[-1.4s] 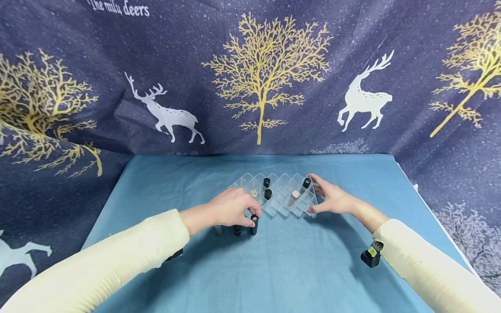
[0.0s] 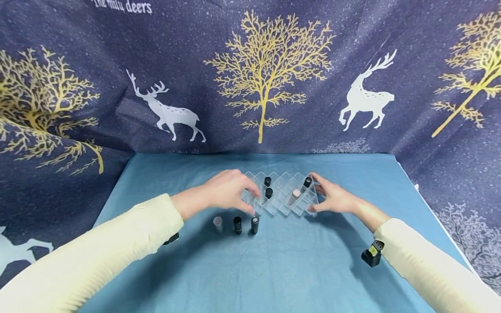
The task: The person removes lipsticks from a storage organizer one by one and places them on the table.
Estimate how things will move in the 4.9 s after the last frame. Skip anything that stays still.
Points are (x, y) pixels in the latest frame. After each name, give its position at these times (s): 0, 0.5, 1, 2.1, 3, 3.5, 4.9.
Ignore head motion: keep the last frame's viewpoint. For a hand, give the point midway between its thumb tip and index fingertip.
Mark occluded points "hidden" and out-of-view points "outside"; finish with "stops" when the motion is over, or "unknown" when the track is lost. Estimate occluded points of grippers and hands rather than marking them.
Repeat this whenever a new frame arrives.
pink lipstick with silver cap: (255, 194) (255, 194) (255, 194) (255, 194) (254, 194) (255, 193) (265, 200)
left hand: (257, 207) (256, 193) (252, 189) (254, 188) (253, 196) (253, 195) (266, 195)

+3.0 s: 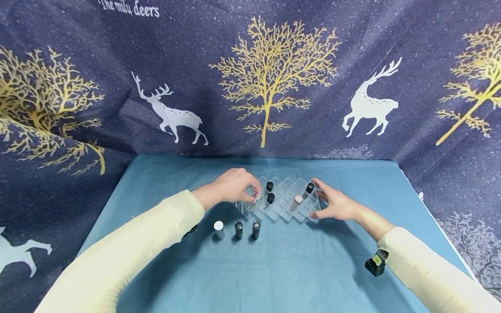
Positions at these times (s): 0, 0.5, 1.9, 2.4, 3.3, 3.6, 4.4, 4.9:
pink lipstick with silver cap: (257, 198) (257, 198) (268, 205) (274, 222) (275, 230) stops
left hand: (255, 201) (255, 199) (269, 200) (275, 219) (276, 230) (275, 231) (275, 219) (270, 195)

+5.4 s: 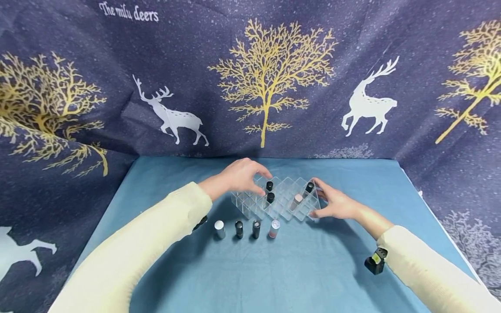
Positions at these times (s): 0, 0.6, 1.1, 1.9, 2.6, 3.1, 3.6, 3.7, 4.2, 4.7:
black lipstick with band: (269, 187) (269, 187) (269, 187) (269, 184) (271, 180) (283, 192) (289, 212) (290, 216) (292, 227) (291, 229)
left hand: (268, 187) (269, 184) (270, 186) (273, 181) (275, 175) (287, 188) (295, 209) (295, 213) (297, 226) (297, 228)

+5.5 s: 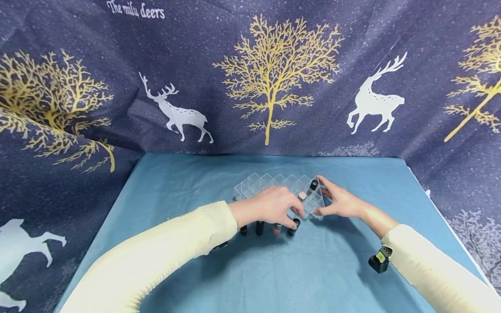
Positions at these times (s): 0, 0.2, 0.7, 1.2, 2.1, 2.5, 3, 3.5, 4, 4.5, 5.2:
left hand: (300, 224) (296, 218) (280, 196) (254, 189) (243, 186) (245, 188) (246, 193) stops

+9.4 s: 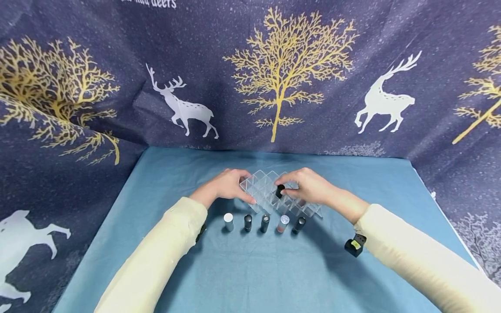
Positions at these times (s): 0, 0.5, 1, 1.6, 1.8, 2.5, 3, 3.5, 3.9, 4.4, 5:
thick black lipstick: (279, 192) (287, 185) (304, 191) (319, 208) (318, 214) (315, 225) stops
right hand: (277, 190) (287, 181) (306, 185) (320, 204) (319, 210) (316, 222) (316, 224) (315, 222) (317, 211) (314, 197) (308, 193)

